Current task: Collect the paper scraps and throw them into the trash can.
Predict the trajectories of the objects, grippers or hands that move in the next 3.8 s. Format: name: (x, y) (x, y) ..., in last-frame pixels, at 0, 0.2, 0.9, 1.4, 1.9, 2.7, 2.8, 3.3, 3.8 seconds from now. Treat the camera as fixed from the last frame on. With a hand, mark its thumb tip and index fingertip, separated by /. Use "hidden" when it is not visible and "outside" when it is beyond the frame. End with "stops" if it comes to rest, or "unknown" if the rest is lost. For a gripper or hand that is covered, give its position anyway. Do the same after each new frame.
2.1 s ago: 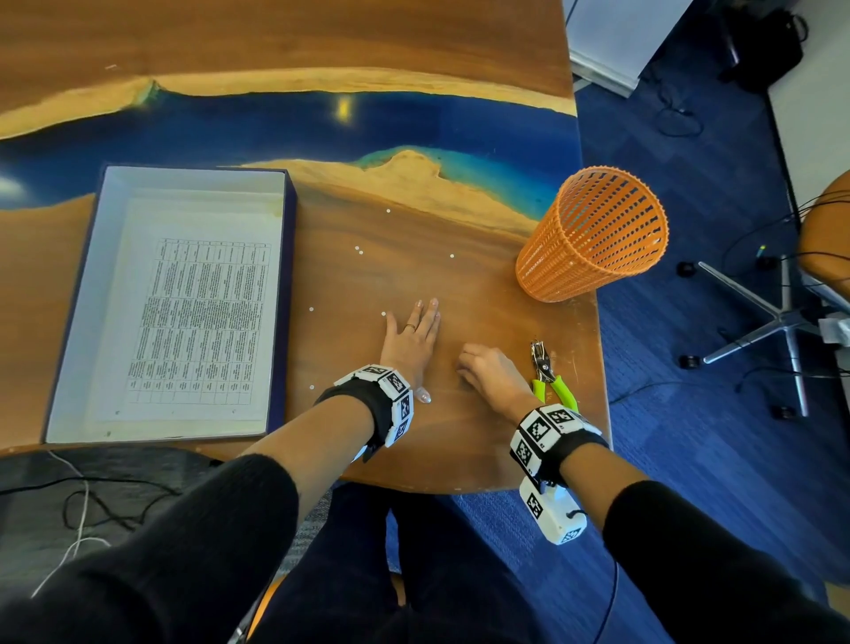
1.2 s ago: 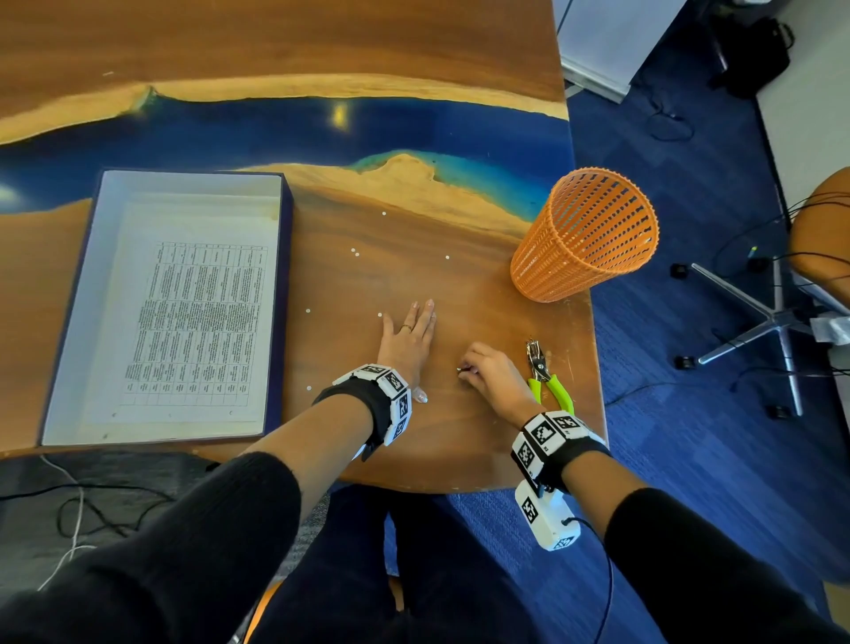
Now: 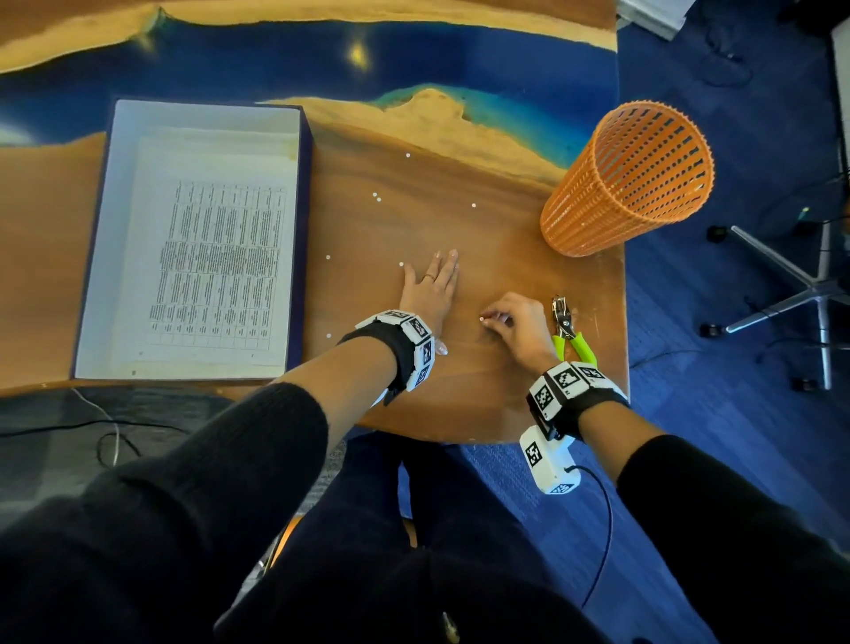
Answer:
left hand: (444, 353)/(451, 262) (445, 352)/(451, 261) (448, 352)/(453, 260) (455, 331)/(459, 264) (460, 300)/(459, 271) (454, 274)/(460, 212) (457, 276)/(462, 202) (452, 275)/(458, 193) (452, 277)/(458, 195)
right hand: (485, 323)/(484, 319) (487, 325)/(487, 327) (504, 337)/(485, 320) (510, 239)/(512, 245) (645, 148)/(664, 126) (538, 102)/(534, 102) (499, 149)/(491, 148) (475, 200)/(474, 199) (478, 202)/(480, 210)

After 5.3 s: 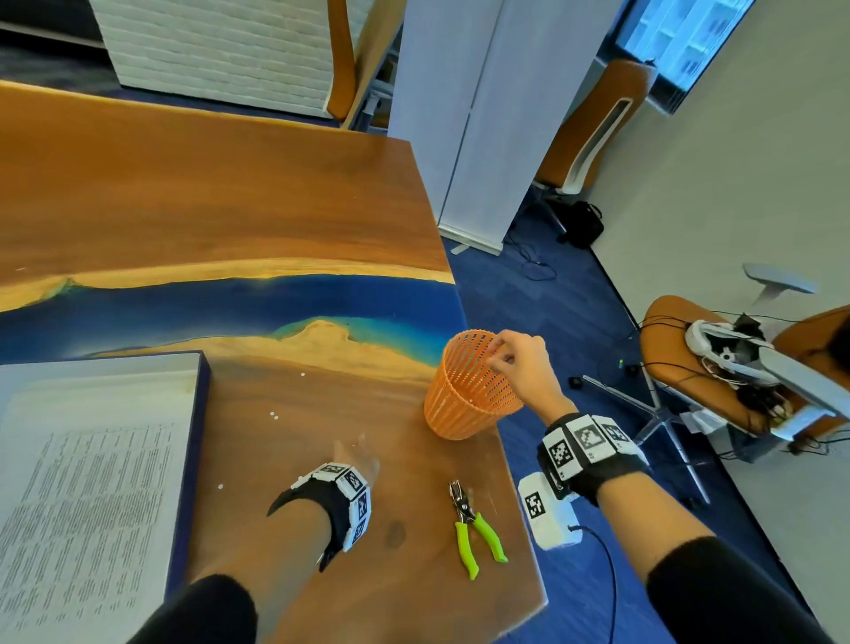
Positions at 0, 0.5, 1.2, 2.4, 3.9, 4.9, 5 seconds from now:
left hand: (358, 486)/(367, 446) (361, 487)/(364, 437) (266, 465)/(252, 395) (251, 458)/(244, 392) (375, 473)/(371, 446) (368, 475)/(369, 444) (349, 473)/(347, 444)
right hand: (490, 361)/(489, 357) (500, 364)/(497, 354) (320, 370)/(310, 369) (304, 372)/(304, 376) (439, 321)/(439, 318) (464, 340)/(461, 345) (418, 350)/(419, 355)

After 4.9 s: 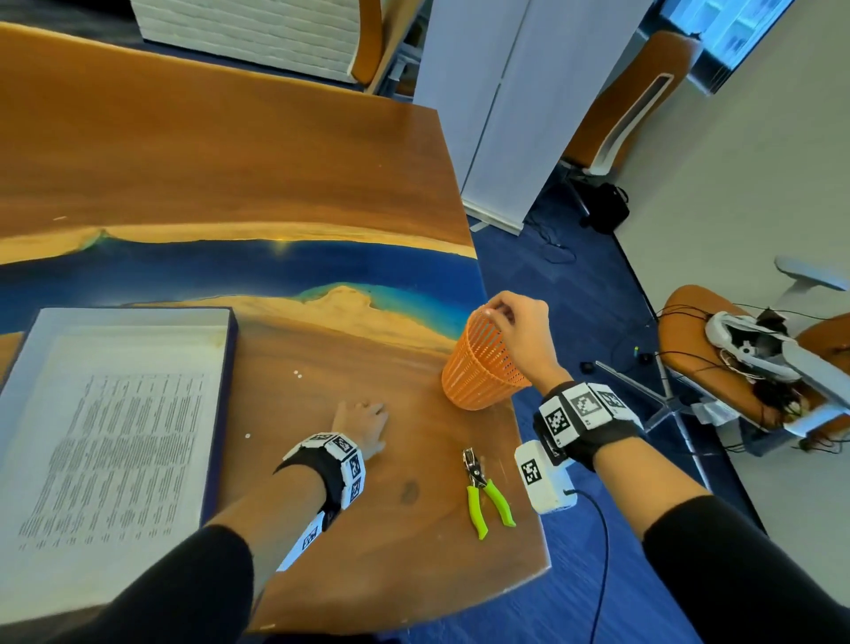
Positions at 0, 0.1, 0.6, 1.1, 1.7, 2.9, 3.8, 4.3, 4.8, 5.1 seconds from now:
left hand: (386, 437)/(386, 408) (368, 433)/(367, 406) (285, 545)/(266, 440) (256, 537)/(261, 451) (258, 515)/(258, 440) (379, 490)/(397, 432) (377, 496)/(396, 431) stops
right hand: (489, 312)/(486, 316) (443, 318)/(444, 323) (336, 442)/(333, 438) (323, 440)/(333, 445) (322, 434)/(327, 436) (515, 336)/(512, 333) (532, 327)/(527, 329) (540, 334)/(531, 333) (530, 333)/(533, 350) (533, 337)/(534, 345)

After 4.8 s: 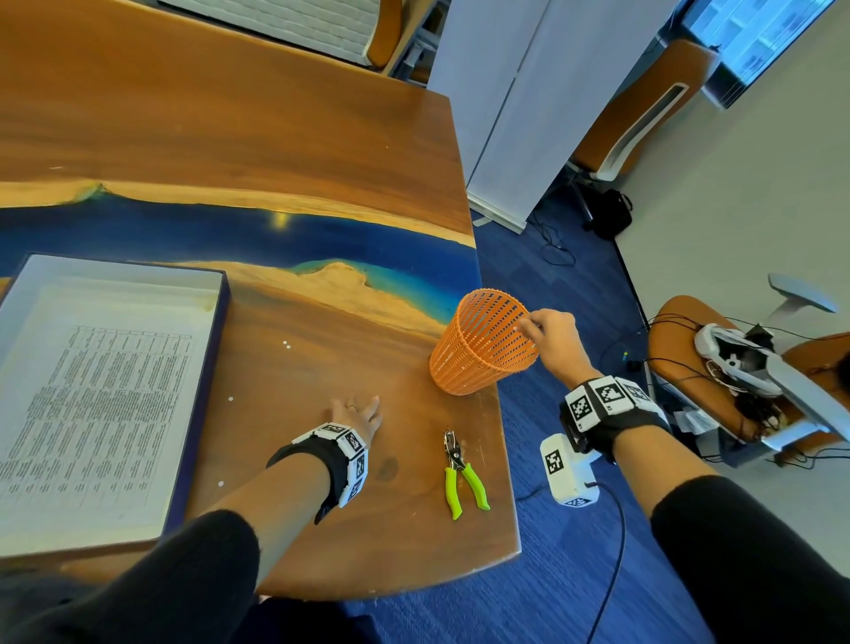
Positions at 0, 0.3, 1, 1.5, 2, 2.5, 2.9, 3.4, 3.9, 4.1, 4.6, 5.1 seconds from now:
shallow blue box with printed sheet: (98, 396) (98, 396) (98, 396) (36, 401) stops
left hand: (358, 465)/(381, 407) (358, 469)/(381, 407) (284, 418)/(284, 389) (208, 478)/(202, 423) (208, 517)/(213, 435) (207, 516)/(214, 439) (211, 496)/(216, 473) (222, 491)/(214, 496) (223, 478)/(215, 487) (216, 468)/(211, 477) (374, 330)/(370, 332) (491, 325)/(497, 307)
right hand: (521, 319)/(523, 337) (523, 324)/(524, 332) (381, 343)/(374, 336) (282, 481)/(282, 472) (284, 474)/(290, 476) (299, 472)/(282, 471) (299, 452)/(297, 457) (297, 453)/(296, 454) (298, 453)/(297, 454) (307, 450)/(298, 449) (432, 323)/(425, 318) (507, 341)/(526, 325)

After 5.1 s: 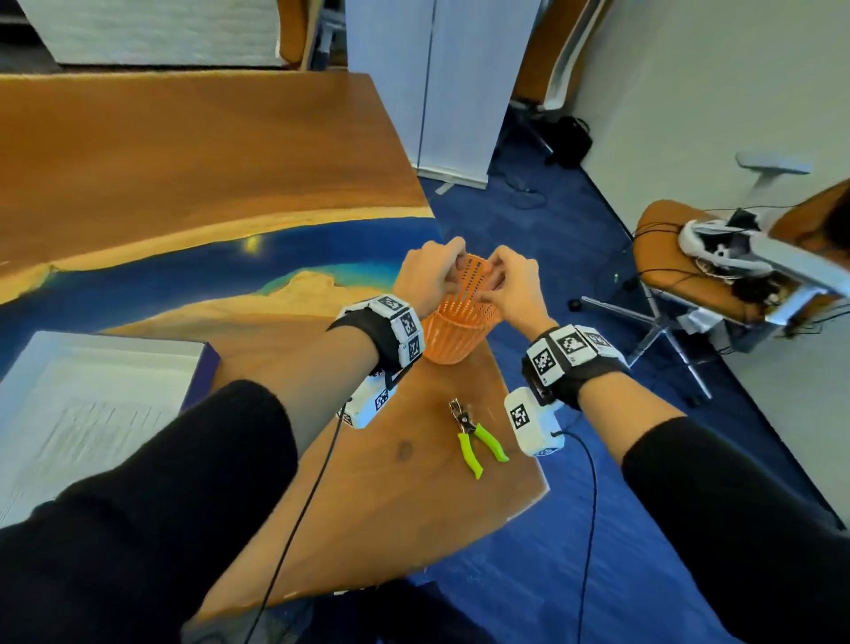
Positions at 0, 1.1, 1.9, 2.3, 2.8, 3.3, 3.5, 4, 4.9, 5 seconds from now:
left hand: (455, 289)/(455, 270) (247, 404)/(235, 386) (278, 404)/(247, 361) (278, 403)/(249, 362) (267, 365)/(266, 359) (269, 362)/(269, 363) (268, 357)/(267, 359) (262, 361)/(258, 360) (442, 275)/(443, 260) (461, 282)/(461, 267)
right hand: (476, 299)/(489, 279) (278, 358)/(277, 359) (275, 363)/(278, 367) (274, 360)/(281, 360) (308, 358)/(308, 358) (306, 358)/(307, 357) (307, 358)/(307, 358) (315, 359)/(312, 360) (488, 273)/(485, 268) (496, 283)/(500, 275)

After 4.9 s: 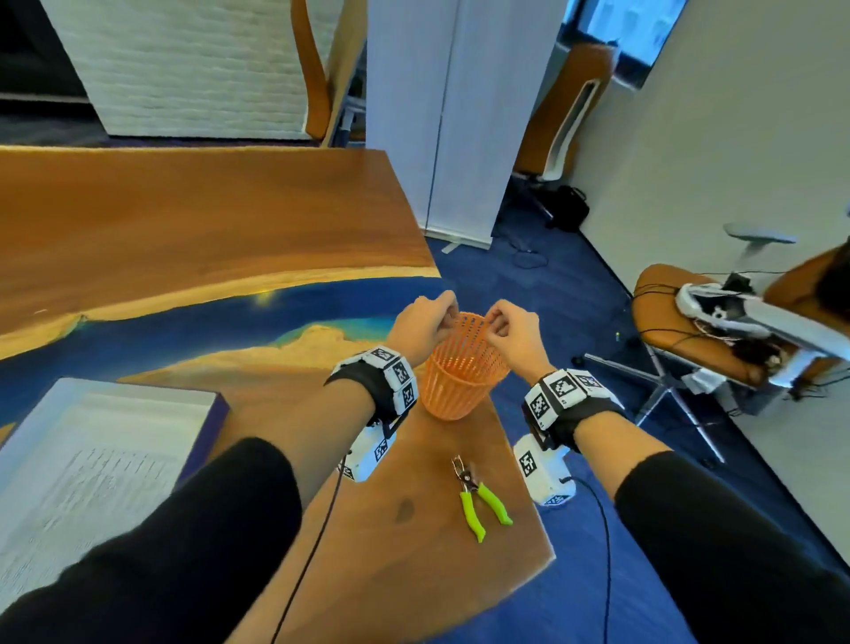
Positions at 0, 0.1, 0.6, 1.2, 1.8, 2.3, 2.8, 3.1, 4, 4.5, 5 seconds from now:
left hand: (448, 334)/(449, 321) (465, 341)/(465, 328) (452, 320)/(445, 329) (248, 539)/(213, 491) (239, 573)/(194, 492) (239, 573)/(194, 490) (238, 572)/(194, 489) (238, 576)/(195, 491) (235, 574)/(195, 492) (279, 478)/(278, 454) (415, 440)/(415, 424)
right hand: (491, 333)/(488, 329) (499, 343)/(502, 335) (487, 321)/(483, 331) (275, 463)/(272, 466) (239, 486)/(246, 488) (240, 477)/(243, 482) (250, 473)/(250, 478) (244, 486)/(249, 485) (247, 477)/(247, 478) (323, 410)/(325, 410) (498, 354)/(495, 355)

